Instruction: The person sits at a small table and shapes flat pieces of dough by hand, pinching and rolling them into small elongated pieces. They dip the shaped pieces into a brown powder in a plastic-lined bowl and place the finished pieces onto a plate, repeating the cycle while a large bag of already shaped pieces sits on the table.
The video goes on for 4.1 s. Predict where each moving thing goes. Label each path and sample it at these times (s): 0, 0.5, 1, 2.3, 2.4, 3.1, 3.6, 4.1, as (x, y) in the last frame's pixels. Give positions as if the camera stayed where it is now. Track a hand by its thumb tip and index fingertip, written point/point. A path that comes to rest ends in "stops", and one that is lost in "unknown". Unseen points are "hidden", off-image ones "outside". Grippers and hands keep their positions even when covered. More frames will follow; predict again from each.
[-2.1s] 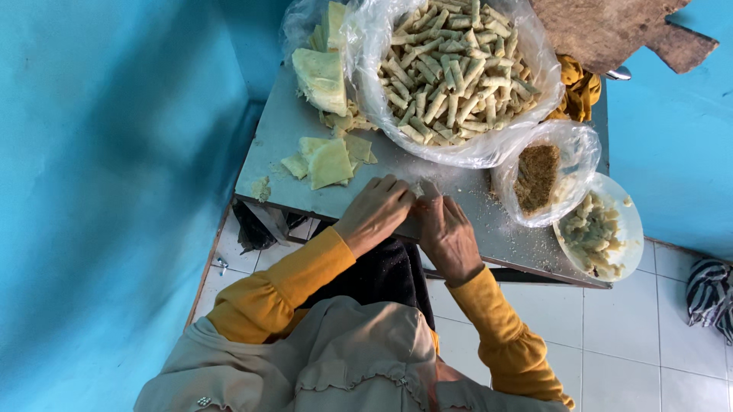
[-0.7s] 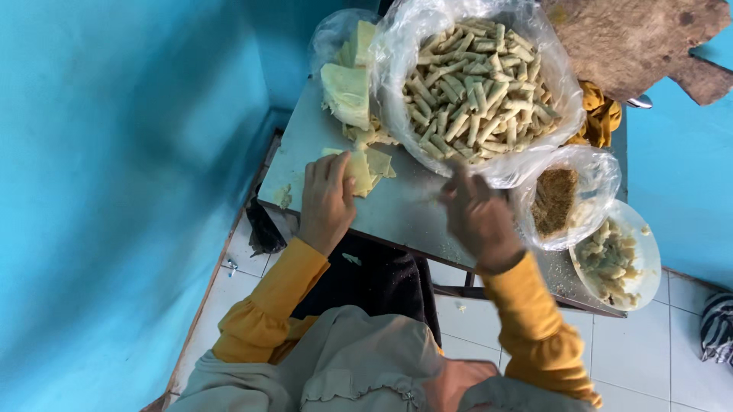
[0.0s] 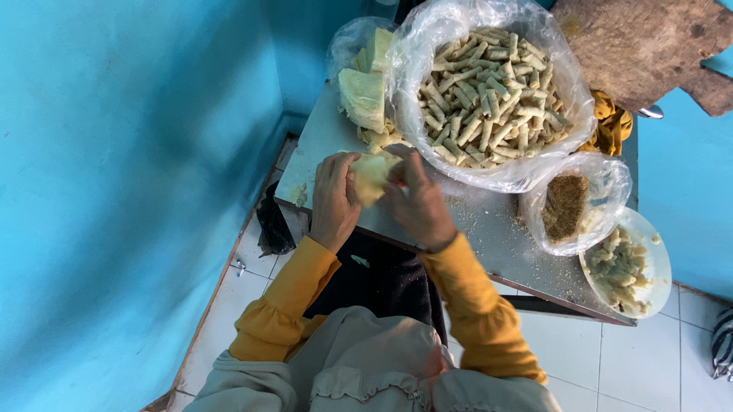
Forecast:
single thin dough wrapper: (372, 174) (433, 214) (438, 209) (442, 222) (441, 224) (441, 222) (443, 221) (443, 216)
small stack of dough wrappers: (362, 187) (361, 167) stops
left hand: (354, 174)/(356, 153) (400, 208)/(405, 199) (427, 235)/(434, 223) (415, 235)/(423, 231) (416, 234)/(422, 231) (412, 236)/(420, 232) stops
right hand: (383, 183)/(394, 145) (444, 221)/(444, 193) (447, 215)/(451, 196) (475, 229)/(446, 201) (467, 232)/(435, 204) (458, 232)/(433, 204) (475, 220)/(450, 192) (526, 243)/(509, 218)

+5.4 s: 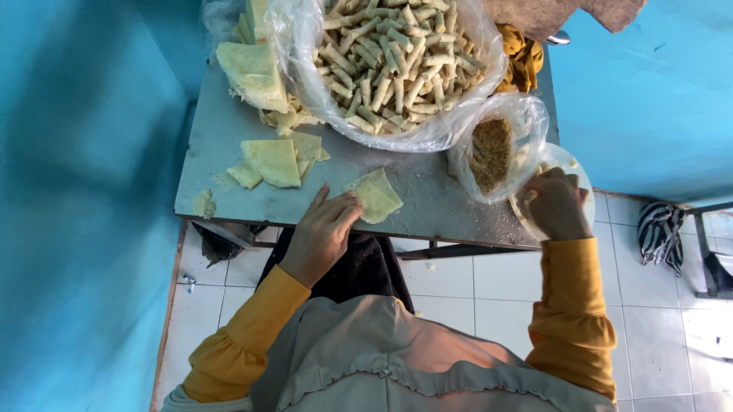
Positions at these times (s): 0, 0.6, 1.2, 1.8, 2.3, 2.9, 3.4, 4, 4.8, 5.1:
right hand: (531, 200)/(522, 185) (525, 196)/(521, 189) (540, 195)/(527, 180) (546, 188)/(538, 176) (423, 201)/(389, 174) (424, 195)/(392, 182) (409, 227)/(374, 206) (501, 140)/(499, 131) (460, 151)/(470, 148) (371, 213)/(371, 207)

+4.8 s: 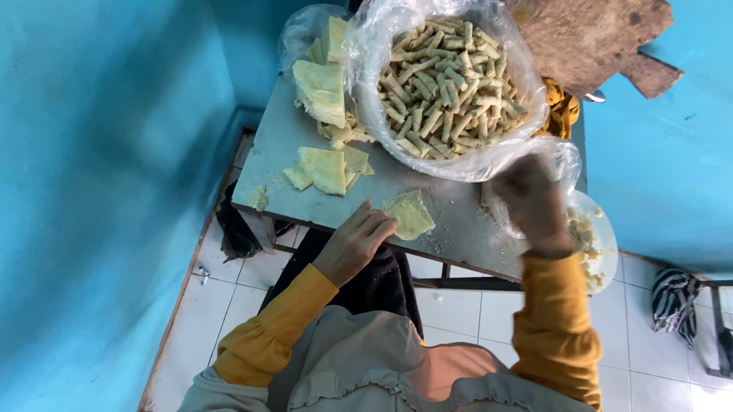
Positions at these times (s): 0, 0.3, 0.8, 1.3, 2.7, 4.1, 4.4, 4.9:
left hand: (383, 235)/(392, 224) (383, 234)/(390, 227) (386, 228)/(385, 225) (385, 239)/(394, 224) (384, 226)/(391, 217) (385, 229)/(389, 217) (399, 227)/(404, 187) (386, 220)/(385, 203)
right hand: (492, 182)/(503, 181) (401, 227)/(402, 222) (418, 236)/(412, 226) (416, 239)/(414, 226) (411, 222)/(413, 197) (417, 219)/(418, 200) (423, 226)/(420, 193) (409, 194)/(411, 171)

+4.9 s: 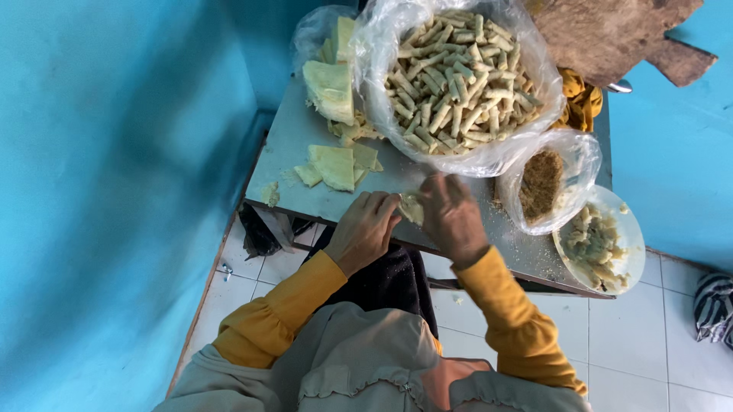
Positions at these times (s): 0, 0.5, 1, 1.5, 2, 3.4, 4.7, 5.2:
single thin dough wrapper: (411, 207) (422, 206) stops
plastic bag of brown powder: (549, 182) (549, 182) (535, 186) (515, 199) (517, 198) (530, 195) stops
left hand: (398, 217)/(397, 200) (400, 202)/(393, 200) (401, 200)/(393, 197) (399, 197)/(391, 195) (401, 199)/(393, 197) (404, 207)/(408, 198) (407, 220)/(419, 210) (405, 211)/(415, 205)
right hand: (421, 191)/(422, 168) (570, 165)/(581, 143) (489, 209)/(488, 204) (527, 190)/(533, 183) (515, 181)/(528, 168) (446, 212)/(447, 201) (438, 219)/(437, 186) (416, 223)/(434, 183)

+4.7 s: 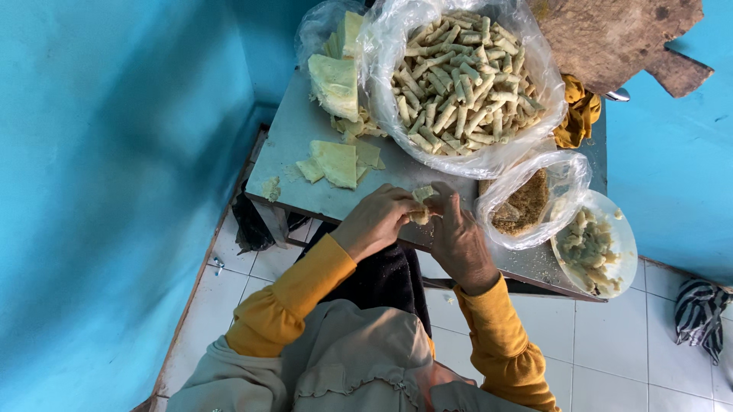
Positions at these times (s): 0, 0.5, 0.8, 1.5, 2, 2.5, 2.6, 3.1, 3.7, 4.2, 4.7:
single thin dough wrapper: (421, 204) (421, 200) (419, 192) (418, 188) (419, 186) (417, 199) (418, 197) (421, 187) (419, 181) hidden hidden
left hand: (406, 219)/(418, 209) (403, 209)/(413, 203) (398, 203)/(409, 199) (403, 197)/(406, 191) (403, 190)/(408, 187) (404, 212)/(411, 183) (404, 201)/(415, 171) (362, 173)/(359, 146) (328, 160)/(334, 139) (329, 151)/(323, 145) (327, 152)/(330, 141)
right hand: (437, 218)/(437, 185) (415, 222)/(435, 182) (419, 204)/(445, 166) (431, 205)/(435, 184) (436, 191)/(435, 169) (431, 221)/(435, 192) (427, 214)/(433, 185) (431, 192)/(430, 174) (441, 193)/(434, 169) (427, 177)/(423, 170) (493, 210)/(495, 196)

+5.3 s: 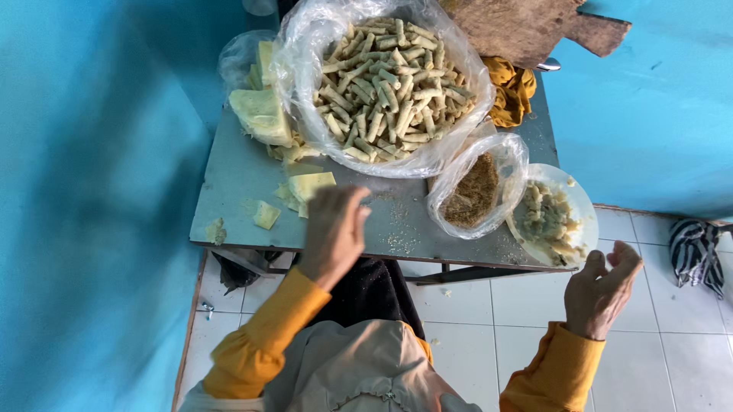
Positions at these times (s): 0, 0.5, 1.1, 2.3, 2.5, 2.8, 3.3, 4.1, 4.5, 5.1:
small stack of dough wrappers: (310, 187) (310, 187) (310, 187) (310, 187) (310, 187) (310, 187) (310, 187) (339, 205) (369, 214) (375, 220)
plastic bag of brown powder: (476, 187) (477, 187) (489, 155) (472, 177) (465, 187) (474, 192) stops
left hand: (366, 209)/(364, 192) (443, 212)/(429, 201) (452, 150)/(449, 156) (454, 195)/(422, 166) (442, 207)/(437, 180) (443, 219)/(434, 184) (339, 198)/(346, 176) (344, 205)/(338, 186) (369, 227)/(369, 201) (382, 239)/(373, 210)
right hand: (598, 258)/(614, 247) (588, 265)/(611, 254) (540, 148)/(568, 113) (511, 167)/(549, 117) (494, 204)/(495, 147) (484, 218)/(489, 174) (454, 227)/(445, 209) (371, 199)/(378, 159) (388, 229)/(396, 194) (394, 235)/(402, 209)

